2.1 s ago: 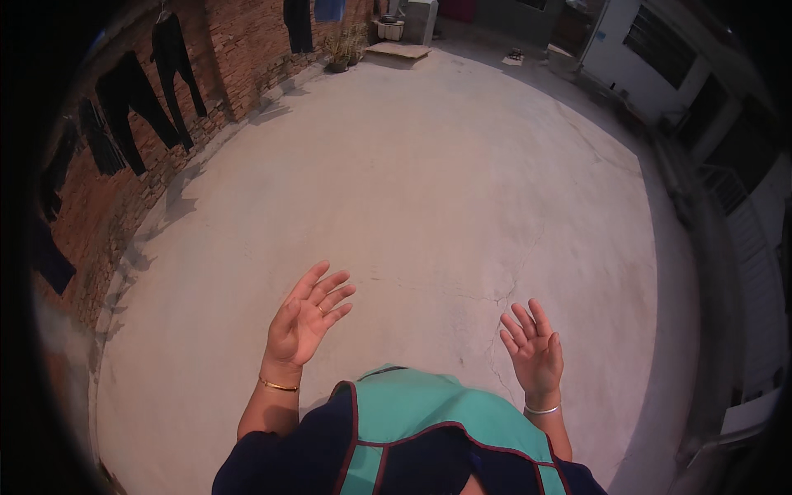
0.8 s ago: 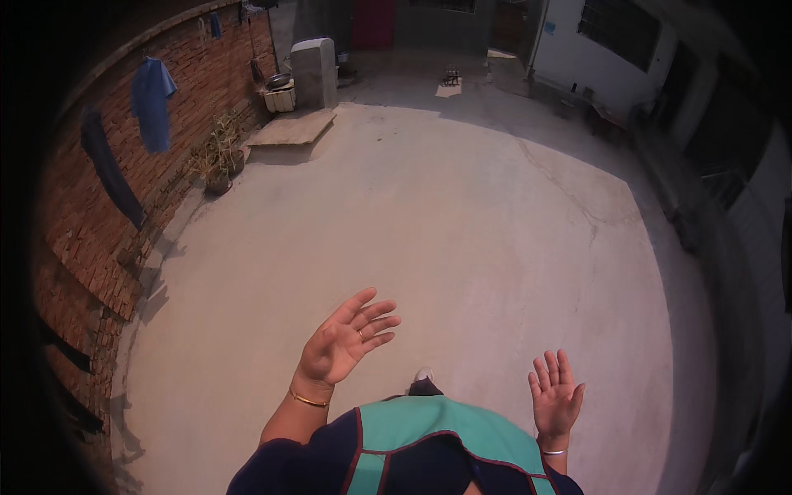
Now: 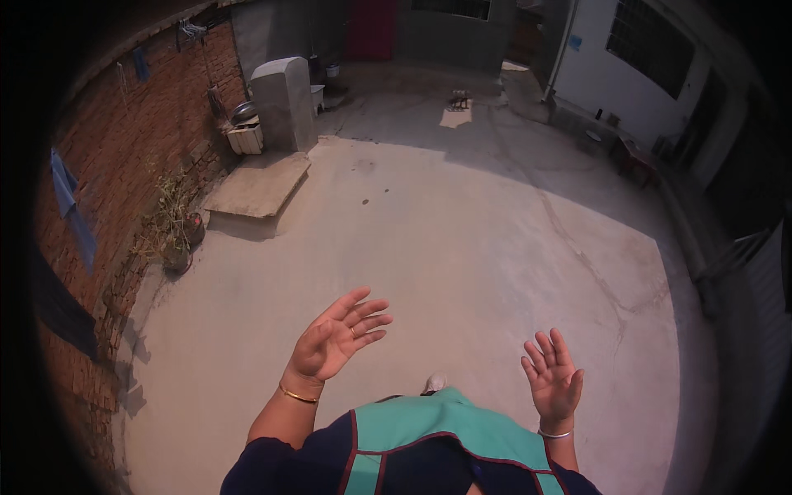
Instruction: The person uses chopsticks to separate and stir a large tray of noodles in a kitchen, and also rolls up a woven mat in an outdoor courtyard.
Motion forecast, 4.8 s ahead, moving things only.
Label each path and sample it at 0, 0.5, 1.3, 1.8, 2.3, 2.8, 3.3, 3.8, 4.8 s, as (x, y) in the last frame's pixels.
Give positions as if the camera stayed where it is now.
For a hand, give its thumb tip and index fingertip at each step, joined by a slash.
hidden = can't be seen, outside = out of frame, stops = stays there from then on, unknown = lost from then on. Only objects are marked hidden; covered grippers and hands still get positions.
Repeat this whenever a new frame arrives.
pink mesh door curtain: (370, 30) (370, 30) (370, 30) (370, 30) (370, 30) (370, 30) (370, 30) (370, 30) (377, 4)
left hand: (321, 321)/(360, 287) (345, 133)/(354, 133) (389, 58)/(393, 63) (376, 49)/(376, 53) (391, 39)/(392, 43) (374, 37)/(372, 40) (379, 32)/(380, 35) (362, 27)/(361, 30) (381, 8)/(383, 10)
right hand: (584, 366)/(552, 328) (496, 119)/(475, 119) unknown

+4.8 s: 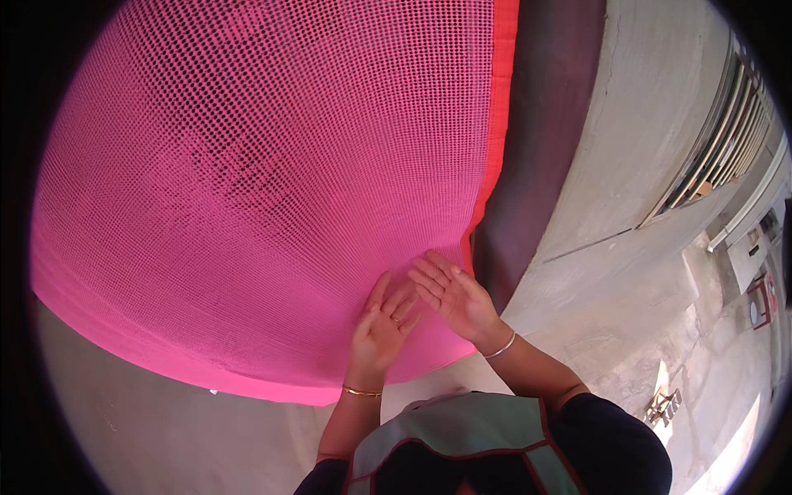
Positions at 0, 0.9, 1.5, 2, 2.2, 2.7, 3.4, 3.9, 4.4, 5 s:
pink mesh door curtain: (278, 198) (362, 175) stops
pair of dark chopsticks: hidden (512, 153) (512, 153) (512, 153) (512, 153) (512, 153) (516, 207) (488, 116) (488, 145) (510, 139)
pile of flat noodles: hidden (533, 139) (533, 139) (533, 139) (533, 139) (533, 139) (533, 139) (533, 139) (533, 139) (528, 110)
left hand: (374, 301)/(388, 275) (227, 177)/(235, 164) (331, 82)/(345, 81) (411, 57)/(427, 66) (429, 54)/(444, 63) (465, 54)/(476, 66) (489, 61)/(498, 75) (501, 66)/(507, 78) (496, 56)/(504, 66) (490, 51)/(499, 60)
right hand: (454, 267)/(428, 254) (297, 137)/(284, 143) (384, 76)/(382, 78) (424, 73)/(433, 74) (435, 64)/(446, 67) (455, 59)/(472, 68) (520, 204)/(522, 206) (483, 102)/(485, 108) (480, 135)/(484, 140) (498, 130)/(505, 128)

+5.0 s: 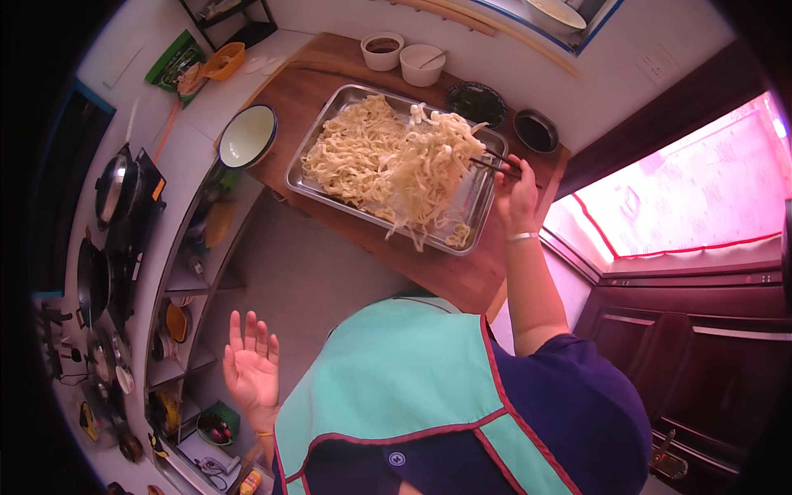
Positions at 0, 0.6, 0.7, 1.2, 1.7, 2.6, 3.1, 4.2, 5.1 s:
pair of dark chopsticks: (493, 162) (519, 118) (517, 113) (527, 198) (486, 164) (517, 142) (524, 156) (422, 145) (441, 132)
pile of flat noodles: (396, 163) (412, 155) (415, 148) (407, 171) (397, 170) (416, 151) (387, 147) (364, 135) (360, 138)
left hand: (225, 347)/(235, 313) (238, 336)/(249, 302) (238, 328)/(250, 294) (244, 316)/(258, 285) (245, 327)/(257, 297) (257, 252)/(277, 226) (289, 138)/(317, 128) (249, 120)/(276, 113) (259, 122)/(284, 116)
right hand: (529, 162)/(516, 158) (559, 114)/(539, 106) (566, 119)/(546, 110) (547, 178)/(535, 182) (512, 157)/(503, 158) (554, 144)/(539, 140) (572, 158)/(553, 157) (444, 143)/(428, 140) (491, 125)/(476, 128)

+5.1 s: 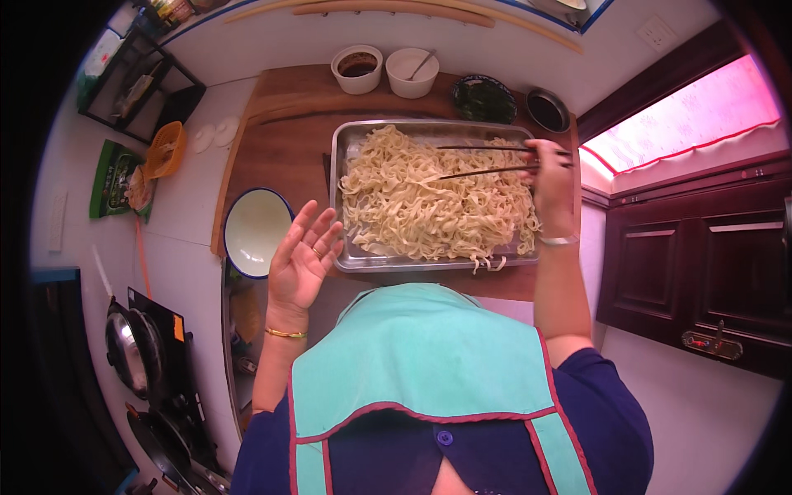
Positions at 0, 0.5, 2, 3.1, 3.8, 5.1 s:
pair of dark chopsticks: (497, 160) (457, 153) (542, 236) (517, 253) stops
pile of flat noodles: (431, 202) (414, 192) (443, 192) stops
left hand: (295, 230)/(313, 205) (281, 243)/(297, 218) (305, 240)/(321, 219) (435, 270)/(439, 247) (473, 447)/(462, 426) (593, 485)/(573, 480)
right hand: (546, 141)/(528, 145) (491, 143)/(473, 144) (574, 235)/(562, 230) (548, 281)/(536, 276) (529, 335)/(517, 337) (608, 423)/(591, 432)

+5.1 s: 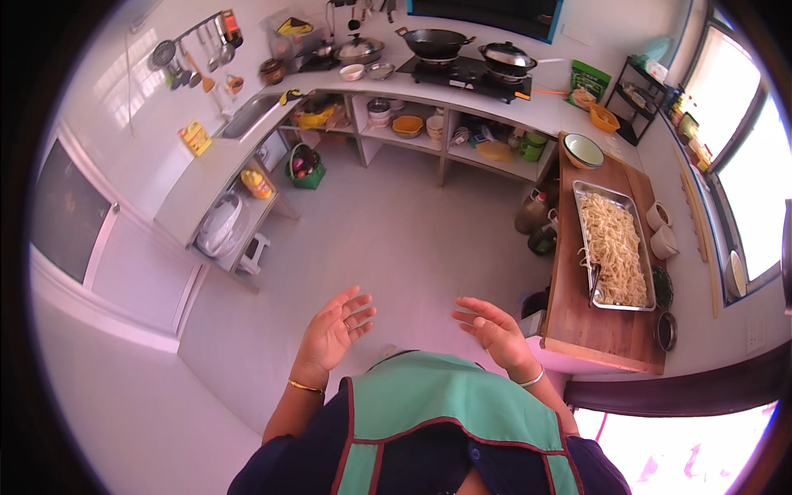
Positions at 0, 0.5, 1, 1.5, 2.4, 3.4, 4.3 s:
left hand: (335, 306)/(356, 288) (334, 328)/(354, 309) (261, 320)/(284, 305) (237, 316)/(259, 301) (246, 297)/(270, 284) (425, 305)/(449, 294) (388, 222)/(412, 229)
right hand: (478, 322)/(464, 303) (486, 340)/(477, 316) (427, 335)/(424, 316) (374, 321)/(381, 296) (357, 339)/(376, 301) (511, 397)/(539, 373) (451, 351)/(488, 340)

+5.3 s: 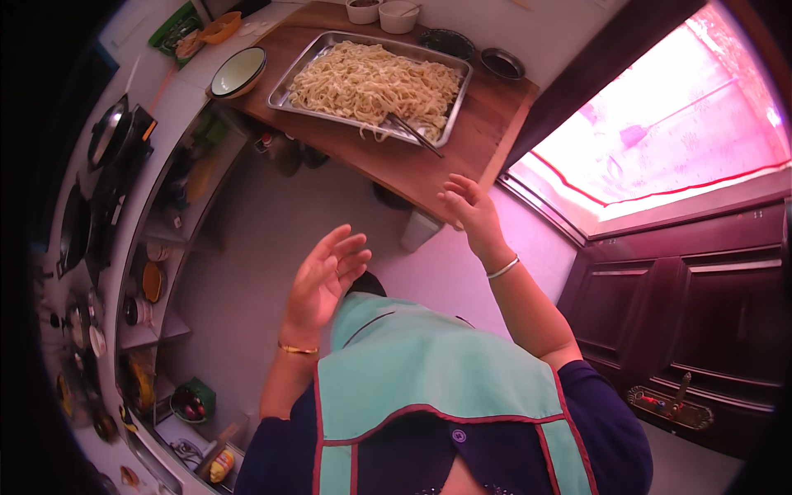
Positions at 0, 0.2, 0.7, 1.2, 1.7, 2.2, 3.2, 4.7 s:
pair of dark chopsticks: (415, 134) (415, 134) (408, 97) (436, 119) (429, 109) (431, 108) (400, 82) (436, 147)
left hand: (331, 258)/(347, 229) (317, 149)/(337, 139) (320, 121)/(334, 119) (324, 114)/(337, 112) (338, 114)/(340, 113) (335, 123)/(343, 119) (339, 129)/(349, 127) (338, 129)/(347, 129)
right hand: (448, 195)/(449, 179) (425, 156)/(435, 147) (421, 104)/(424, 103) (461, 116)/(451, 116) (453, 112)/(442, 112) (452, 107)/(441, 109) (402, 89)/(401, 86) (448, 156)/(443, 153)

